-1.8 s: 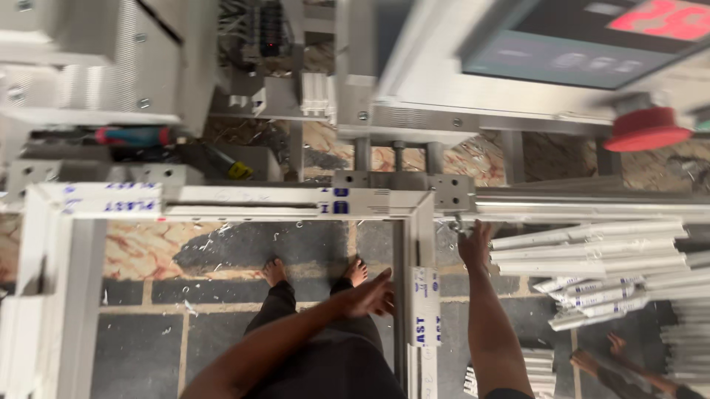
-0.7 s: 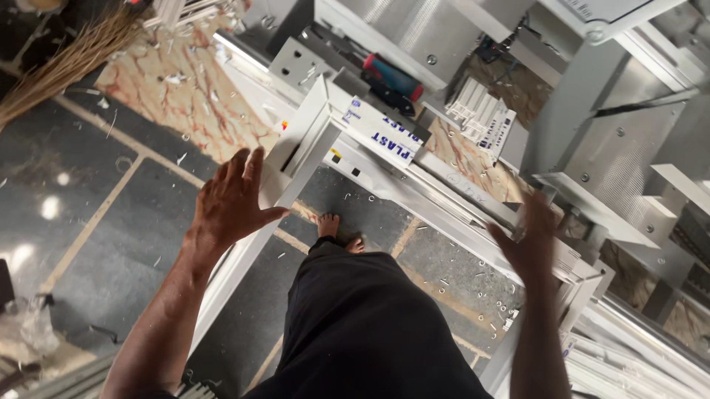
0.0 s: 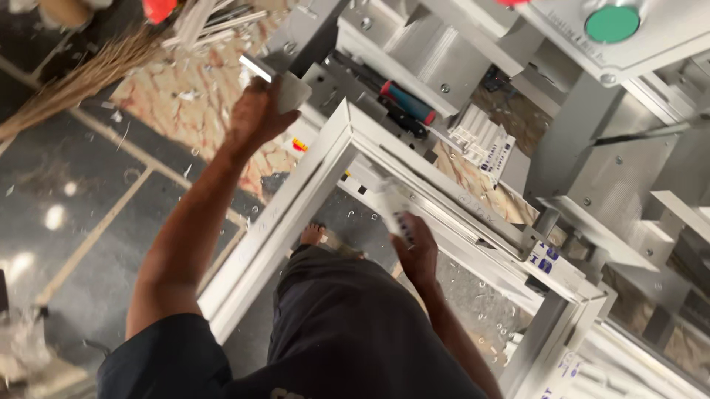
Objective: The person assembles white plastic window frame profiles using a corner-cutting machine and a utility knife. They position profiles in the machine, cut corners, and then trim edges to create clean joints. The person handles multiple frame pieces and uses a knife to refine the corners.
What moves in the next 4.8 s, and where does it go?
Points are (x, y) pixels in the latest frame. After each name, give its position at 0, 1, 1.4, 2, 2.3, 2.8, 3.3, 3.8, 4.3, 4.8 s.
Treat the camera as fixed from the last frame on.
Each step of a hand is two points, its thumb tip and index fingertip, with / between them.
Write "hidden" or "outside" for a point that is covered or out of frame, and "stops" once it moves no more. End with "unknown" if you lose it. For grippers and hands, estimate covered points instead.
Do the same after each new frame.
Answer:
white three-sided window frame: (472, 205) (472, 205) (472, 205) (472, 205) (472, 205) (472, 205) (472, 205) (463, 214) (453, 239) (445, 237)
short white profile block printed PLAST: (394, 211) (404, 163) (407, 144) stops
short plain white profile block: (286, 93) (308, 91) (315, 91) stops
short white profile block with blue logos: (552, 265) (552, 265) (552, 265) (494, 315) (477, 259) (513, 278) (520, 270) (528, 263) (536, 254) (536, 254)
short white profile block printed PLAST: (566, 374) (566, 374) (566, 374) (560, 383) (575, 351) (601, 300) stops
left hand: (297, 114)/(280, 71) (336, 86)/(311, 36) (438, 217)/(449, 202) (450, 307)/(475, 283) (451, 260)/(460, 239) (487, 272)/(499, 254) (459, 279)/(470, 256) (300, 207)/(276, 161) (299, 240)/(275, 197) (298, 247)/(274, 207)
right hand: (395, 231)/(405, 211) (384, 210)/(408, 193) (511, 377)/(564, 378) (513, 380)/(553, 386) (532, 351)/(568, 355) (562, 302)/(597, 296) (579, 309)/(609, 309) (466, 252)/(493, 216) (463, 255)/(480, 229) (463, 262)/(480, 240)

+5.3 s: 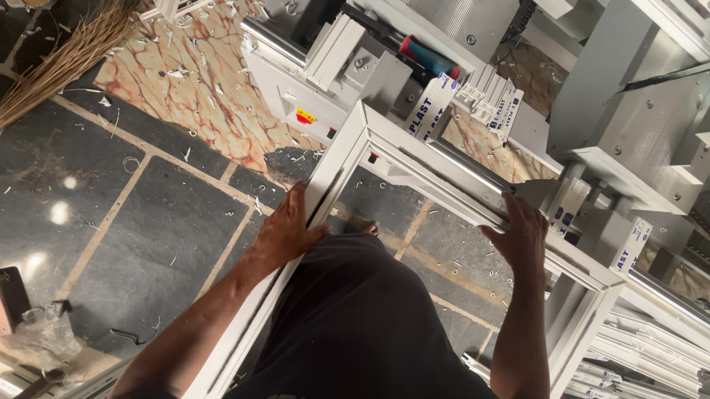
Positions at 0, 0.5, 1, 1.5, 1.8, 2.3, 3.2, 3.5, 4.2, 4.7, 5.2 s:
white three-sided window frame: (479, 197) (482, 196) (483, 196) (480, 196) (481, 196) (478, 198) (476, 201) (442, 193) (468, 210) (466, 201) (459, 195)
left hand: (328, 226)/(300, 178) (465, 229)/(466, 220) (470, 236)/(470, 225) (491, 242)/(486, 231) (438, 233)/(444, 220) (327, 208)/(320, 160) (468, 262)/(473, 258) (420, 272)/(427, 273) (397, 235)/(402, 222) (393, 227)/(401, 215) (398, 229)/(404, 218)
right hand: (479, 228)/(505, 193) (458, 167)/(469, 179) (464, 168)/(478, 188) (462, 170)/(475, 194) (460, 169)/(475, 189) (459, 167)/(471, 186) (454, 169)/(465, 184) (418, 157)/(432, 174) (415, 150)/(426, 166) (409, 150)/(419, 168) (403, 151)/(413, 164)

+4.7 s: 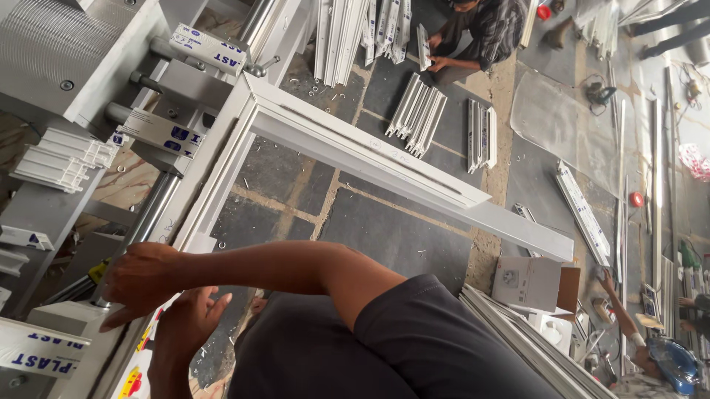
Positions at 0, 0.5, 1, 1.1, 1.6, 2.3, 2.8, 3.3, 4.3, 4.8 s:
white three-sided window frame: (166, 244) (165, 249) (159, 252) (157, 248) (150, 259) (159, 256) (160, 254) stops

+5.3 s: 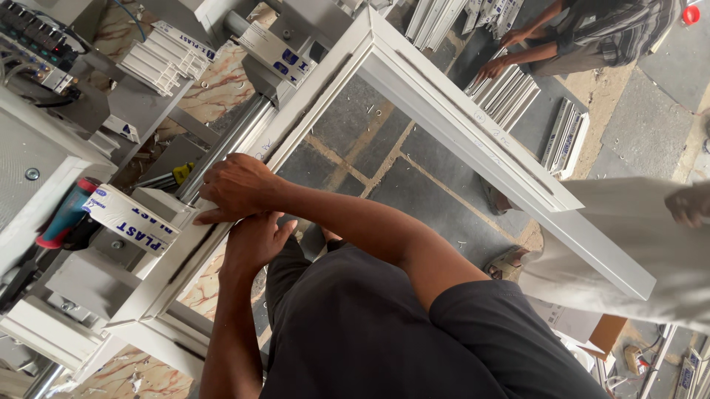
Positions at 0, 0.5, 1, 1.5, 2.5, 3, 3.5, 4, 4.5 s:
white three-sided window frame: (250, 172) (255, 168) (259, 166) (261, 159) (257, 168) (254, 165) (253, 165) (253, 171) (245, 182)
left hand: (293, 223)/(279, 214) (295, 223)/(282, 208) (308, 232)/(298, 213) (183, 319)/(129, 317) (226, 346)/(165, 363) (222, 347)/(161, 366) (224, 346)/(160, 371) (220, 351)/(158, 373) (208, 357)/(150, 366)
right hand: (196, 220)/(222, 197) (200, 221)/(222, 196) (202, 220)/(227, 195) (204, 220)/(231, 195) (199, 235)/(230, 210) (197, 235)/(230, 209) (197, 235)/(230, 209) (194, 235)/(221, 212) (185, 240)/(215, 212)

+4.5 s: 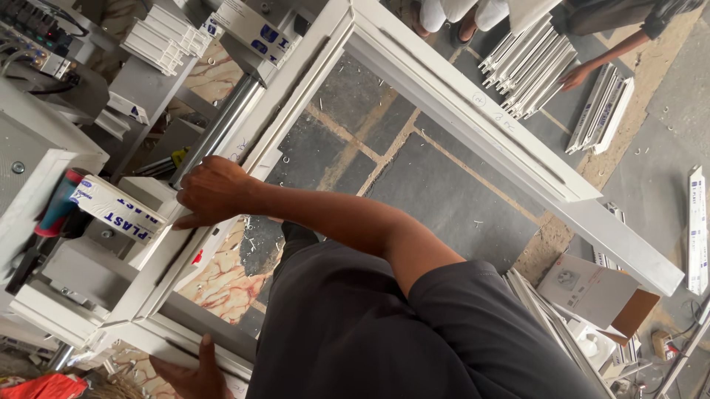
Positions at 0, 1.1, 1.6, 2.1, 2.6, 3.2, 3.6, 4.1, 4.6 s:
white three-sided window frame: (238, 166) (239, 167) (239, 166) (239, 167) (252, 160) (256, 144) (257, 152) (249, 153) (237, 170)
left hand: (208, 336)/(155, 343) (209, 337)/(155, 342) (209, 339)/(156, 342) (209, 339)/(156, 341) (219, 333)/(163, 349) (230, 321)/(173, 339) (236, 324)/(181, 340) (246, 303)/(188, 323) (241, 290)/(185, 312)
right hand: (175, 228)/(207, 199) (177, 227)/(211, 199) (176, 228)/(210, 201) (177, 228)/(210, 201) (185, 225)/(216, 200) (200, 214)/(225, 188) (209, 215)/(234, 191) (207, 195)/(215, 170) (89, 144)/(88, 131)

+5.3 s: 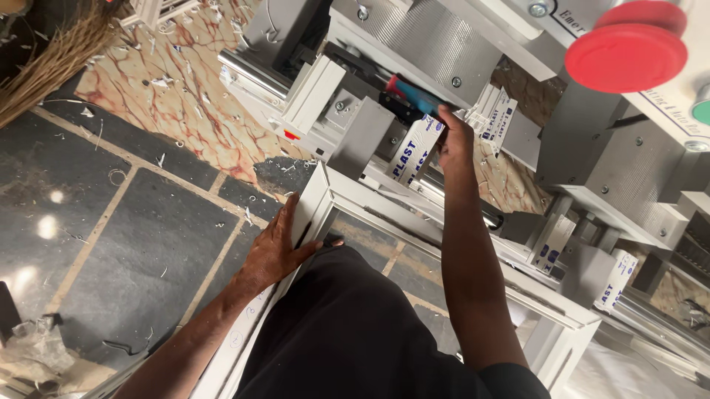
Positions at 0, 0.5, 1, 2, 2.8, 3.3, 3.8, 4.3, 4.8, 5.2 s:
white three-sided window frame: (453, 246) (455, 245) (459, 262) (455, 253) (457, 250) (454, 252) (452, 250) stops
chisel with blue and red handle: (404, 90) (448, 116) (417, 243) (396, 281) (405, 269) (424, 233) (453, 68) (435, 43) stops
left hand: (321, 246)/(292, 193) (320, 241)/(292, 188) (338, 196)/(337, 183) (324, 172)/(314, 143) (328, 174)/(318, 145) (328, 171)/(320, 143) (328, 176)/(326, 147) (328, 180)/(318, 147) stops
right hand: (442, 102)/(440, 112) (478, 155)/(491, 132) (471, 266)/(464, 257) (390, 303)/(402, 280) (404, 296)/(419, 271) (426, 261)/(438, 237) (443, 101)/(463, 77) (426, 71)/(446, 41) (446, 123)/(442, 118) (434, 119)/(430, 110)

